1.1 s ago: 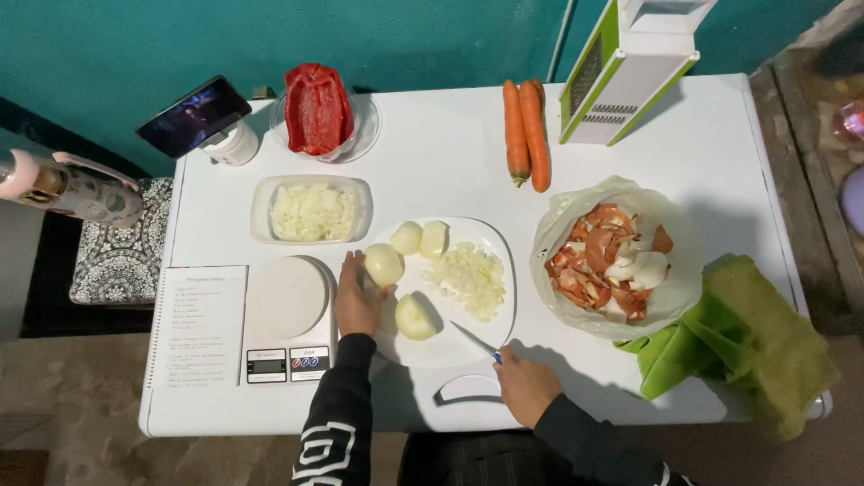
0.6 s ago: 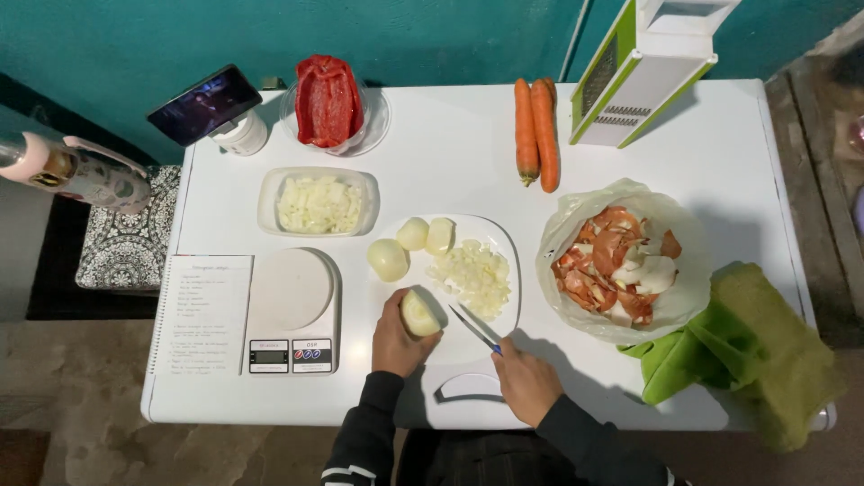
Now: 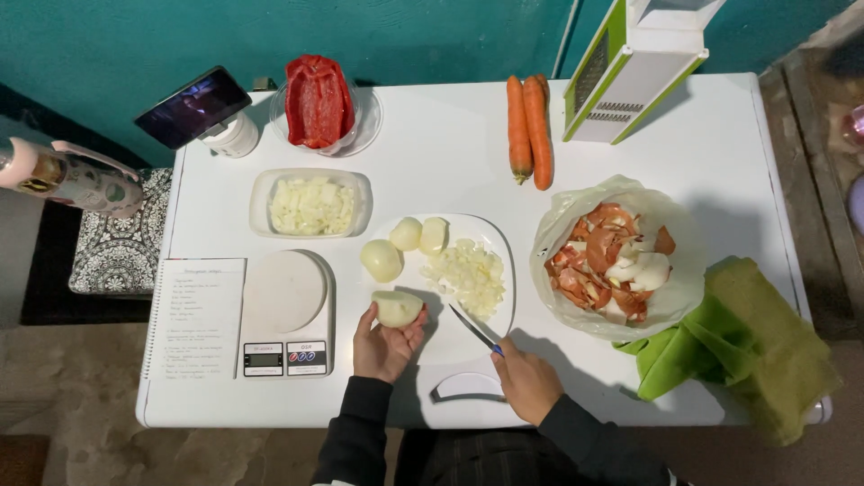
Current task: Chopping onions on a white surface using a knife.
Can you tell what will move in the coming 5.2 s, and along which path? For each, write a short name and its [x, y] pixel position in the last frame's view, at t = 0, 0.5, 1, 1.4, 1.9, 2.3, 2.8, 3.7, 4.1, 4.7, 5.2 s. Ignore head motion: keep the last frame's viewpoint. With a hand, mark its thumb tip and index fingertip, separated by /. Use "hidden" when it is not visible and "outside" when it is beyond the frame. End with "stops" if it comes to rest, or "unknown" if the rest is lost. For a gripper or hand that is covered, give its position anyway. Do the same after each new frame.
blue-handled knife: [479, 333] [481, 327] [446, 313] [442, 308] [444, 306] [444, 303] [475, 332] [462, 317] [449, 314] [447, 310] [470, 333]
peeled onion half: [397, 308] [424, 308] [428, 308] [428, 307] [425, 301] [426, 298] [430, 300] [434, 304] [432, 304] stops
left hand: [373, 303]/[408, 298] [438, 336]/[412, 286] [442, 326]/[412, 290] [441, 327]/[414, 290] [440, 324]/[435, 289] [442, 323]/[435, 288] [446, 323]/[438, 287] [443, 319]/[420, 289] [441, 320]/[419, 291] [438, 322]/[434, 290] [440, 322]/[431, 289]
right hand: [495, 355]/[500, 353] [494, 355]/[505, 350] [459, 338]/[471, 334] [456, 331]/[467, 325] [457, 332]/[464, 327] [454, 328]/[464, 322] [488, 360]/[500, 350] [472, 340]/[483, 341] [460, 337]/[472, 337] [462, 338]/[467, 324] [487, 360]/[498, 352]

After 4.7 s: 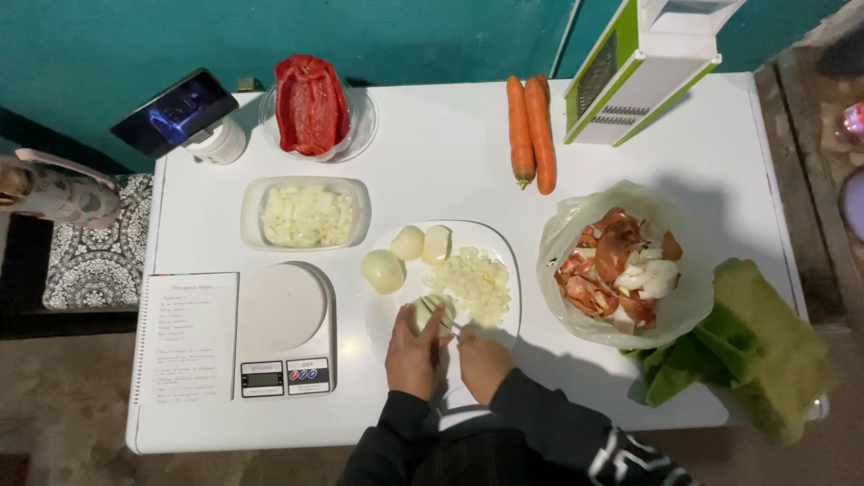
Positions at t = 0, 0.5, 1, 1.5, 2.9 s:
blue-handled knife: [451, 324] [476, 348] [445, 332] [451, 329] [453, 334]
left hand: [444, 340]/[439, 307] [445, 340]/[436, 306] [437, 340]/[412, 316] stops
right hand: [469, 354]/[473, 338] [496, 378]/[506, 367] [458, 357]/[473, 352] [460, 358]/[470, 346] [456, 360]/[470, 354]

